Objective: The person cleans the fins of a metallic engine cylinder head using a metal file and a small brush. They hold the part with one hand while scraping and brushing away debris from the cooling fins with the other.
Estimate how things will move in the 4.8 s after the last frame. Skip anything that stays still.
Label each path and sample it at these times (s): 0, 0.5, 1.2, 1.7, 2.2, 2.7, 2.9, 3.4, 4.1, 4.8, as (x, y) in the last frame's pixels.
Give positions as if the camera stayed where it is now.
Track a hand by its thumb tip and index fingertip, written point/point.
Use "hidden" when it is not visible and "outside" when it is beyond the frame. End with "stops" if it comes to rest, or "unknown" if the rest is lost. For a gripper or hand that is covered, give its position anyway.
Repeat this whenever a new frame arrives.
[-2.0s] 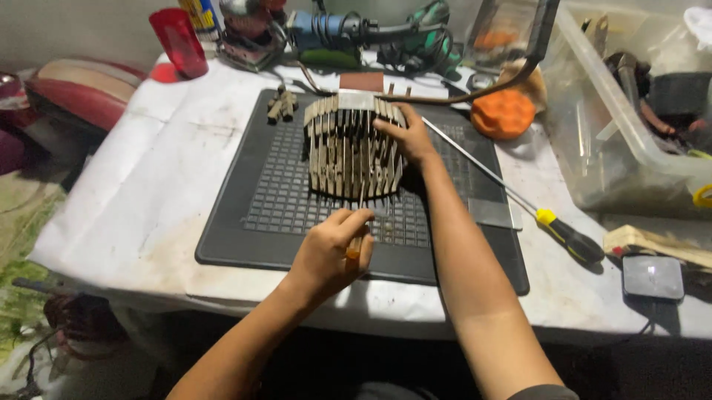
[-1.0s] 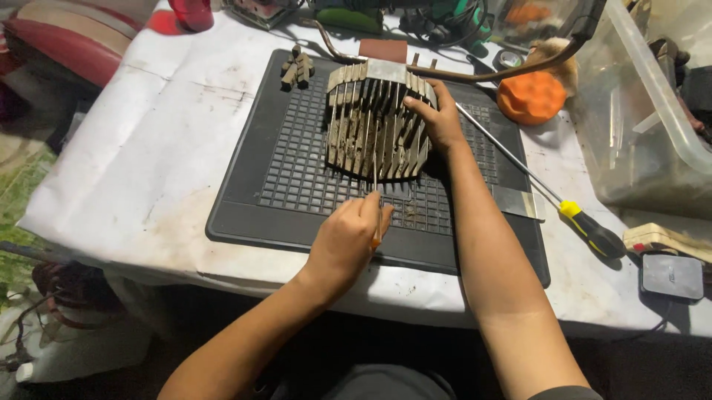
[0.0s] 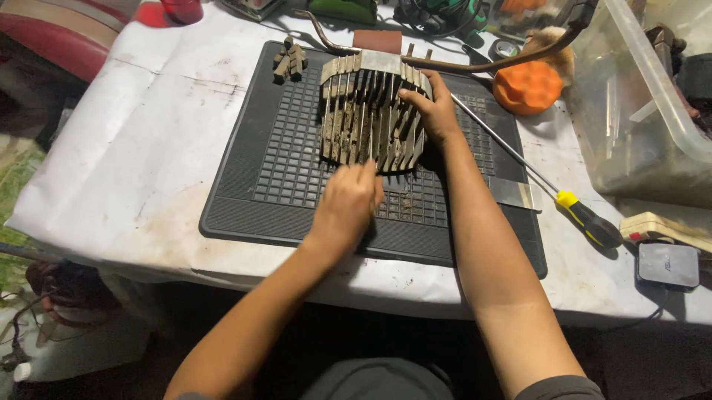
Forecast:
thin metal file with orange handle: (370, 164) (372, 180) (370, 172) (372, 176) (371, 184) (374, 195) (373, 185) (376, 172) (378, 183) (374, 159)
left hand: (376, 181)/(375, 177) (378, 200)/(374, 183) (375, 194)/(371, 179) (379, 196)/(377, 182) (380, 198)/(375, 182) (376, 218)/(379, 198) (376, 204)/(375, 187) (382, 190)/(375, 174) (387, 196)/(385, 202) (380, 176)/(375, 159)

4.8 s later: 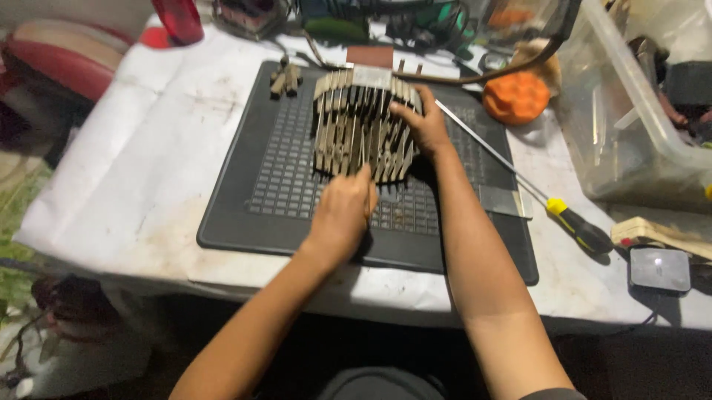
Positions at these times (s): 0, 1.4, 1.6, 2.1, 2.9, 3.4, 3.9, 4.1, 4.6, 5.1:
thin metal file with orange handle: (365, 170) (366, 181) (365, 195) (359, 183) (352, 186) (354, 181) (360, 186) (363, 194) stops
left hand: (370, 186)/(366, 170) (375, 198)/(369, 180) (371, 215)/(366, 197) (366, 201)/(363, 194) (357, 205)/(357, 177) (362, 196)/(353, 196) (367, 200)/(357, 199) (372, 210)/(359, 203) (372, 206)/(360, 200) (369, 204)/(358, 211)

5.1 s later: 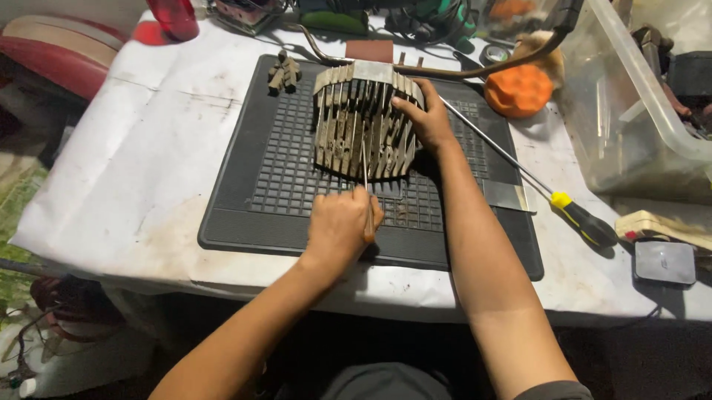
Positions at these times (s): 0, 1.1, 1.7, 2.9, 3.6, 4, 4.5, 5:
thin metal file with orange handle: (367, 190) (365, 192) (364, 196) (370, 193) (355, 225) (362, 227) (360, 221) (360, 215)
left hand: (373, 203)/(362, 209) (371, 208)/(360, 212) (368, 209)/(360, 218) (377, 212)/(370, 217) (361, 242)/(354, 217) (370, 245)/(369, 214) (364, 238)/(367, 211) (365, 233)/(365, 210)

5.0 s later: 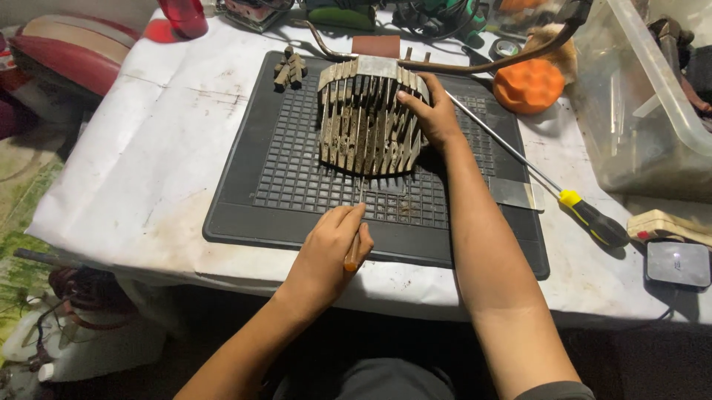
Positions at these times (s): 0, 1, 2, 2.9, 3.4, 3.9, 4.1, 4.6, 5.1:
finned metal engine cylinder head: (372, 117) (371, 116) (371, 115) (370, 116) (371, 112) (374, 107) (374, 85) (385, 97) (391, 71)
thin metal file with orange handle: (359, 211) (364, 203) (367, 192) (293, 111) (293, 54) (313, 59) (318, 28) (323, 57) (310, 48)
left hand: (364, 228)/(365, 206) (371, 219)/(371, 196) (378, 209)/(375, 190) (313, 105)/(302, 130) (311, 50)/(303, 80) (349, 68)/(324, 90) (355, 34)/(316, 65) (349, 76)/(327, 87) (345, 85)/(329, 22)
right hand: (400, 94)/(408, 78) (401, 94)/(413, 74) (401, 93)/(412, 74) (390, 97)/(415, 87) (400, 92)/(422, 68) (422, 91)/(426, 76) (410, 78)/(414, 71) (440, 50)/(455, 61) (463, 47)/(479, 57)

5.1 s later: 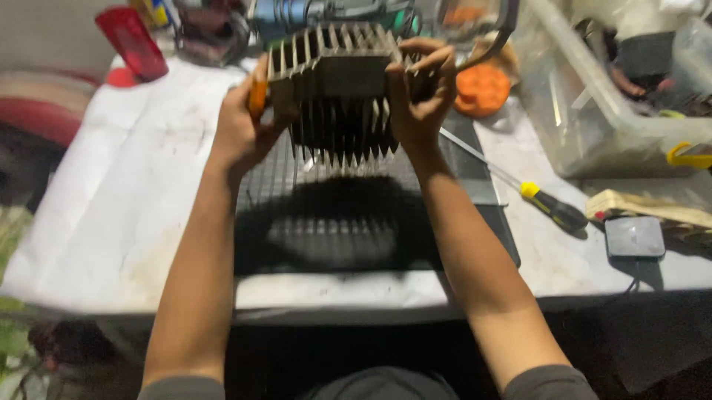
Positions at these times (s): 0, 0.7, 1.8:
finned metal engine cylinder head: (339, 92) (342, 113) (345, 126)
thin metal file with orange handle: (260, 80) (274, 93) (271, 97)
left hand: (298, 110)/(277, 53) (295, 141)/(288, 88) (305, 112)/(268, 125)
right hand: (399, 65)/(416, 72) (383, 79)/(405, 87) (399, 64)/(407, 86)

